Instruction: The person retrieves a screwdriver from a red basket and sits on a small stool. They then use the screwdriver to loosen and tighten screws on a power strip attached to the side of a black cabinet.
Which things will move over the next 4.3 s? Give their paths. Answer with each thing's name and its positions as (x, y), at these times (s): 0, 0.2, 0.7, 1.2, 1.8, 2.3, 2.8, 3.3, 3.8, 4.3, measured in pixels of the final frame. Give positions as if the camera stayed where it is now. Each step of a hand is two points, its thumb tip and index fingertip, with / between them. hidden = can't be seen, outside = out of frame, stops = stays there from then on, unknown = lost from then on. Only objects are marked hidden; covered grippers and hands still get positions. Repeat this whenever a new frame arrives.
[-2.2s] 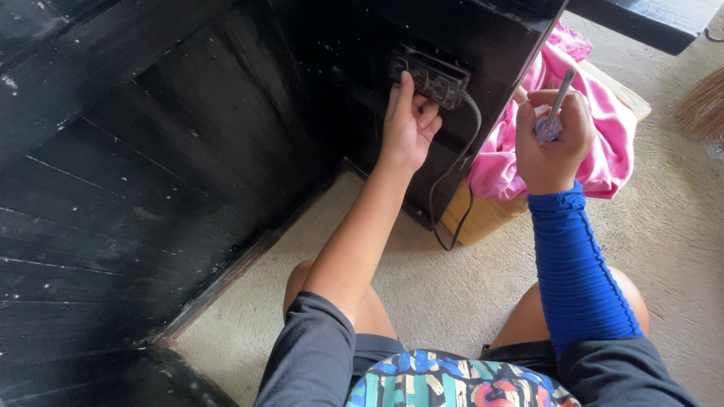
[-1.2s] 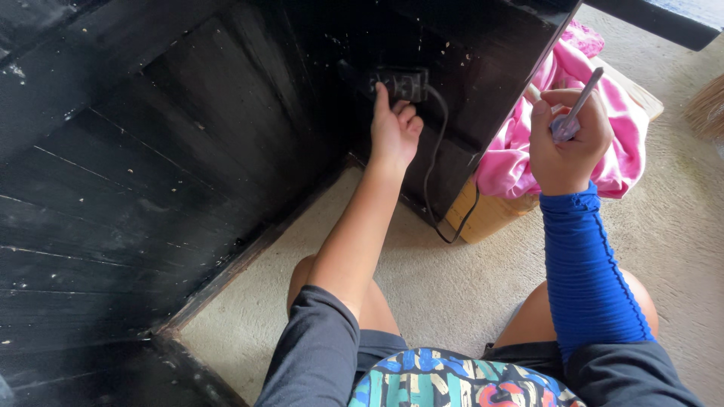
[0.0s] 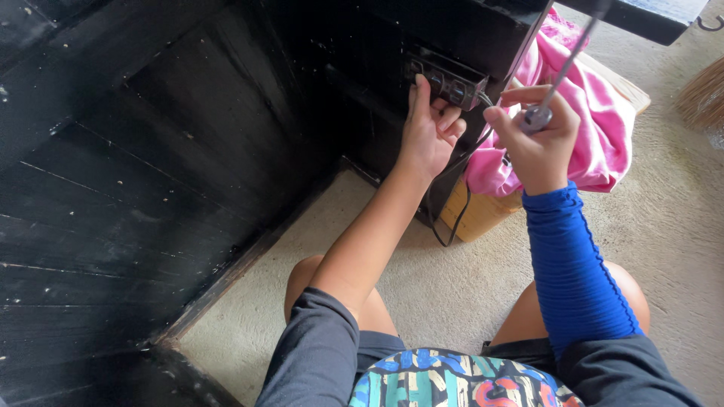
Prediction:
clear-handled screwdriver: (547, 98) (530, 104) (533, 106) (542, 100) (538, 98) (528, 103) (528, 103) (504, 111) (512, 110) (528, 109)
left hand: (416, 75)/(436, 85) (419, 75)/(441, 85) (430, 77)/(447, 86) (434, 77)/(449, 78) (432, 75)/(446, 81) (429, 75)/(444, 83) (428, 75)/(445, 83) (418, 88)/(440, 94) (423, 85)/(444, 94) (429, 84)/(448, 92)
right hand: (492, 109)/(507, 104) (482, 113)/(500, 106) (485, 109)/(501, 97) (490, 105)/(515, 103) (486, 104)/(514, 105) (482, 108)/(507, 105) (483, 109)/(508, 108) (466, 124)/(496, 124) (472, 122)/(500, 119) (483, 116)/(509, 113)

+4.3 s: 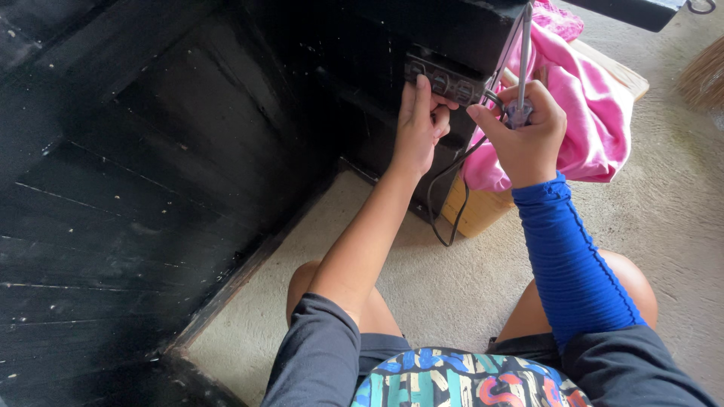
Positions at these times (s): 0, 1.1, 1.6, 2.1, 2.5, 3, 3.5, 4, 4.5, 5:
black power strip: (446, 81) (444, 78) (444, 78) (443, 77) (443, 76) (436, 79) (433, 76) (439, 77) (419, 94) (436, 110)
clear-handled screwdriver: (520, 98) (520, 95) (518, 96) (521, 95) (519, 95) (517, 89) (514, 89) (530, 93) (495, 128) (435, 162)
left hand: (420, 79)/(439, 86) (419, 75)/(438, 87) (419, 75)/(439, 86) (419, 75)/(437, 83) (418, 73)/(438, 83) (412, 74)/(432, 88) (406, 73)/(428, 90) (410, 75)/(432, 87) (392, 99)/(419, 110) (410, 117)/(432, 123)
right hand: (475, 108)/(502, 103) (473, 107)/(498, 95) (473, 105)/(500, 98) (475, 105)/(505, 90) (474, 105)/(506, 89) (466, 105)/(498, 78) (461, 105)/(510, 60) (472, 101)/(518, 85) (471, 147)/(490, 139) (430, 166)/(427, 146)

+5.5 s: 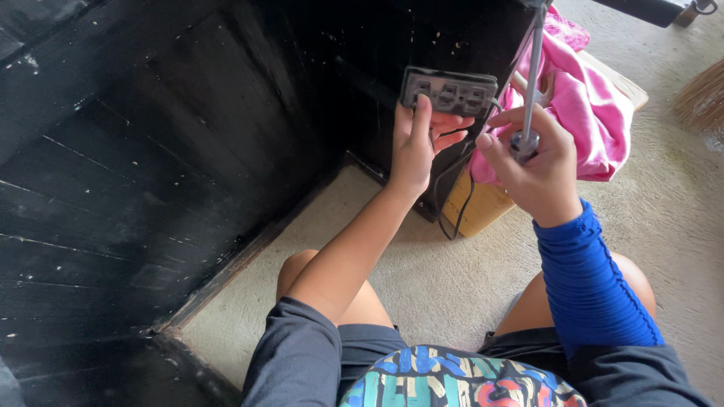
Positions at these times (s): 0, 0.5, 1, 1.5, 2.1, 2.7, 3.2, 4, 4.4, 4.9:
black power strip: (449, 92) (472, 112) (470, 101) (461, 129) (353, 138) (347, 128) (403, 159) (409, 118) (437, 107) (454, 110)
clear-handled screwdriver: (527, 127) (513, 122) (535, 114) (527, 117) (403, 122) (389, 126) (457, 158) (466, 139) (502, 135) (510, 150)
small red plastic stool: hidden hidden hidden (432, 359) (411, 327) (394, 300) (360, 293) (365, 307) stops
left hand: (424, 100)/(436, 98) (460, 125)/(457, 114) (432, 99)/(454, 103) (451, 304)/(434, 307) (450, 317)/(435, 313) (427, 317)/(419, 306) (413, 269)/(409, 251) (394, 126)/(393, 95) (410, 123)/(419, 78) (431, 117)/(434, 84)
right hand: (484, 138)/(494, 127) (483, 129)/(502, 123) (491, 125)/(508, 113) (490, 149)/(504, 126) (387, 148)/(391, 125) (369, 143)/(374, 124) (424, 181)/(440, 162) (426, 147)/(442, 136) (459, 131)/(486, 119) (475, 134)/(505, 122)

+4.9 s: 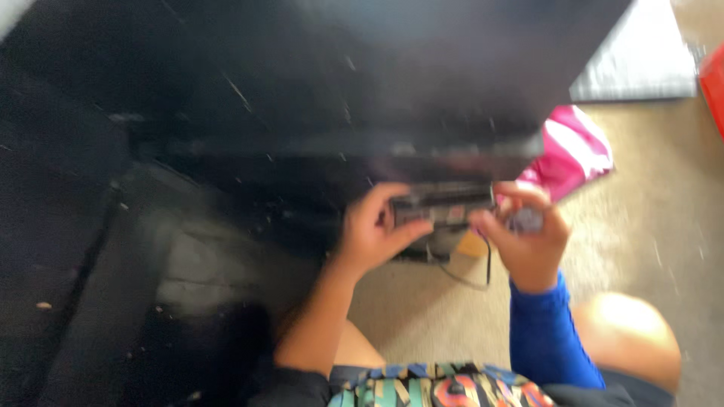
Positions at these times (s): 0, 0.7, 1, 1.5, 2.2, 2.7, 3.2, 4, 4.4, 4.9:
black power strip: (442, 207) (444, 179) (449, 180) (447, 190) (443, 199) (441, 202) (439, 212) stops
clear-handled screwdriver: (524, 217) (536, 170) (532, 185) (535, 205) (528, 215) (527, 216) (513, 220) stops
left hand: (426, 227)/(406, 195) (433, 192)/(400, 170) (432, 196)/(393, 176) (429, 203)/(409, 189) (428, 204)/(404, 190) (425, 209)/(397, 193) (420, 218)/(392, 205) (422, 216)/(397, 204) stops
right hand: (475, 216)/(499, 193) (480, 180)/(506, 156) (481, 186)/(506, 165) (491, 196)/(512, 196) (490, 206)/(504, 198) (495, 211)/(500, 203) (477, 215)/(489, 211) (476, 214)/(495, 206) (476, 215)/(495, 205) (476, 218)/(490, 208)

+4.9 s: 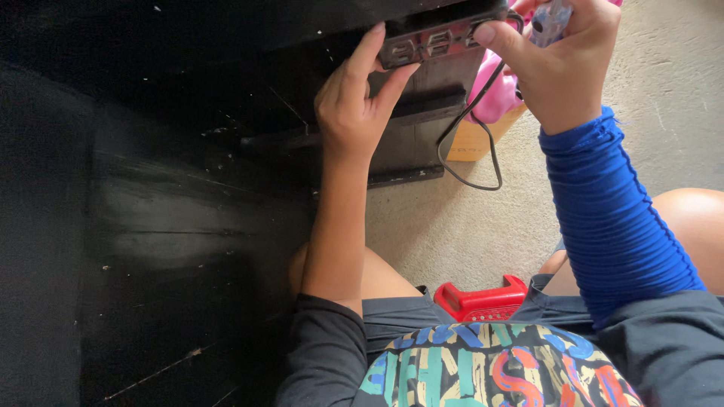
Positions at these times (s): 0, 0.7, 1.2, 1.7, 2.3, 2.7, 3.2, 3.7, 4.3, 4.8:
black power strip: (441, 40) (436, 24) (438, 9) (431, 7) (426, 10) (420, 14) stops
clear-handled screwdriver: (551, 20) outside outside (463, 203) (447, 183) (447, 168) (443, 186) (439, 182) (435, 177) (433, 181)
left hand: (414, 63)/(376, 31) (409, 50)/(372, 4) (419, 38)/outside (414, 35)/outside (407, 39)/outside (404, 44)/(361, 0) stops
right hand: (492, 37)/(513, 13) (481, 24)/outside (482, 5)/outside (466, 201)/(446, 211) (447, 179)/(431, 203) (446, 169)/(433, 192) (443, 187)/(431, 207) (434, 188)/(428, 202) (460, 166)/(424, 204) (443, 187)/(418, 203)

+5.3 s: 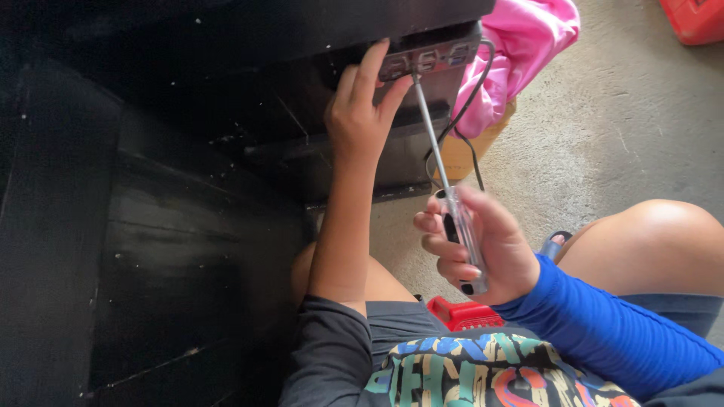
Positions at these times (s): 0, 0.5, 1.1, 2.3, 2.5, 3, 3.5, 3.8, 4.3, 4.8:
right hand: (465, 183)/(432, 205) (475, 173)/(439, 205) (469, 175)/(444, 201) (471, 174)/(444, 206) (481, 168)/(440, 205) (471, 170)/(436, 205) (466, 182)/(452, 203) (475, 173)/(446, 211) (462, 182)/(432, 210) (461, 183)/(435, 212)

